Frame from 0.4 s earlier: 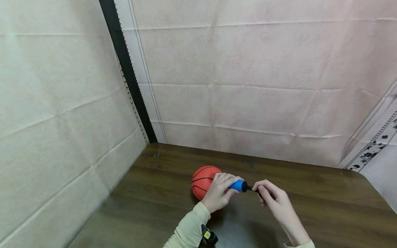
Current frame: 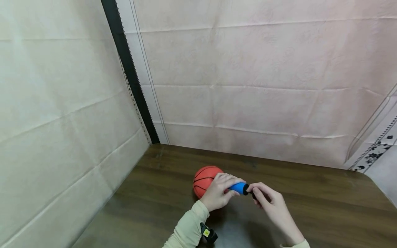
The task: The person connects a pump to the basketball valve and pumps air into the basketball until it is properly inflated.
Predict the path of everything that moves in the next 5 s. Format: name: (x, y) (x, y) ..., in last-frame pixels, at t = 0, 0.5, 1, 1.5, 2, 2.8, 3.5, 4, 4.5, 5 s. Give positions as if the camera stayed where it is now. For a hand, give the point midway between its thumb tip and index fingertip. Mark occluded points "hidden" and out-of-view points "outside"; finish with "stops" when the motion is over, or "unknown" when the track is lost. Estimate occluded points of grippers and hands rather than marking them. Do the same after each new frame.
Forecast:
blue hand pump with black plunger: (239, 187) (238, 185) (239, 187) (240, 185) (238, 187) (239, 187) (232, 183) (235, 186) (232, 182) (237, 186)
left hand: (242, 187) (241, 185) (240, 187) (243, 186) (239, 188) (240, 188) (234, 183) (236, 186) (233, 182) (239, 186)
right hand: (251, 189) (259, 189) (252, 190) (266, 190) (248, 191) (248, 191) (262, 189) (244, 190) (259, 190) (246, 189)

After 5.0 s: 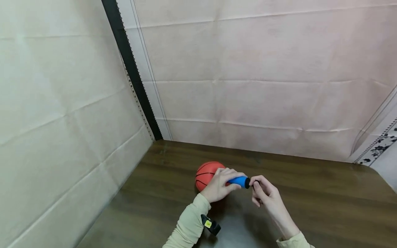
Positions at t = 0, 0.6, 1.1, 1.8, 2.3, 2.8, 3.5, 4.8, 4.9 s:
right hand: (250, 184) (267, 182) (253, 182) (253, 183) (269, 185) (249, 187) (260, 186) (247, 187) (248, 187)

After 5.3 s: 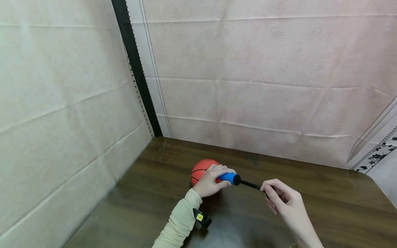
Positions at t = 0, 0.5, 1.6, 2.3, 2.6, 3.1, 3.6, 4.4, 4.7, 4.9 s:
blue hand pump with black plunger: (231, 178) (237, 183) (235, 183) (233, 180) (238, 183) (233, 178) (230, 179) (231, 178) (237, 183) (238, 185)
left hand: (232, 178) (240, 184) (238, 184) (236, 181) (241, 184) (236, 179) (233, 180) (234, 179) (240, 183) (242, 186)
right hand: (262, 188) (245, 184) (243, 188) (258, 191) (245, 187) (264, 190) (248, 186) (267, 191) (250, 187) (246, 188)

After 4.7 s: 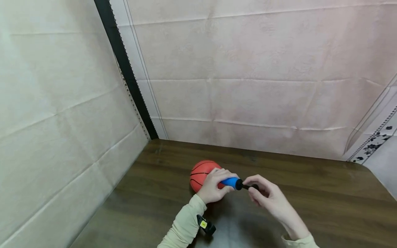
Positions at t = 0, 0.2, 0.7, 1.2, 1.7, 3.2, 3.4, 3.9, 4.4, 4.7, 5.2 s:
right hand: (246, 186) (242, 188) (261, 187) (245, 188) (254, 184) (256, 187) (262, 189) (244, 185) (261, 187) (244, 186) (264, 190)

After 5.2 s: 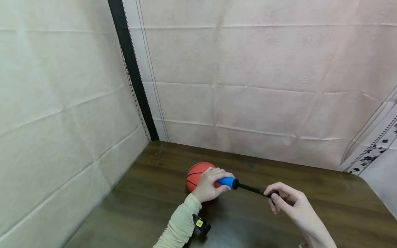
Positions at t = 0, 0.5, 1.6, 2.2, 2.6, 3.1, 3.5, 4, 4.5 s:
blue hand pump with black plunger: (229, 182) (232, 185) (236, 186) (230, 185) (230, 182) (232, 184) (232, 184) (234, 185) (228, 182)
right hand: (266, 194) (242, 190) (254, 192) (240, 190) (256, 190) (246, 189) (246, 190) (248, 192) (255, 195)

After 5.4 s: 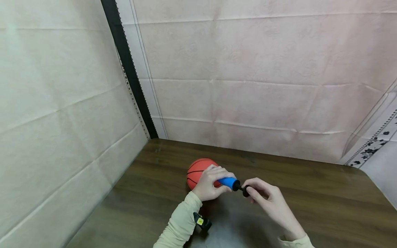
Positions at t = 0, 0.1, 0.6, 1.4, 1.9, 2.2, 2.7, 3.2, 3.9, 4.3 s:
blue hand pump with black plunger: (230, 183) (228, 181) (230, 180) (226, 178) (230, 183) (224, 177) (229, 182) (226, 178) (229, 179) (225, 178)
right hand: (245, 187) (251, 187) (245, 180) (254, 185) (242, 190) (262, 191) (239, 184) (258, 189) (252, 187) (248, 188)

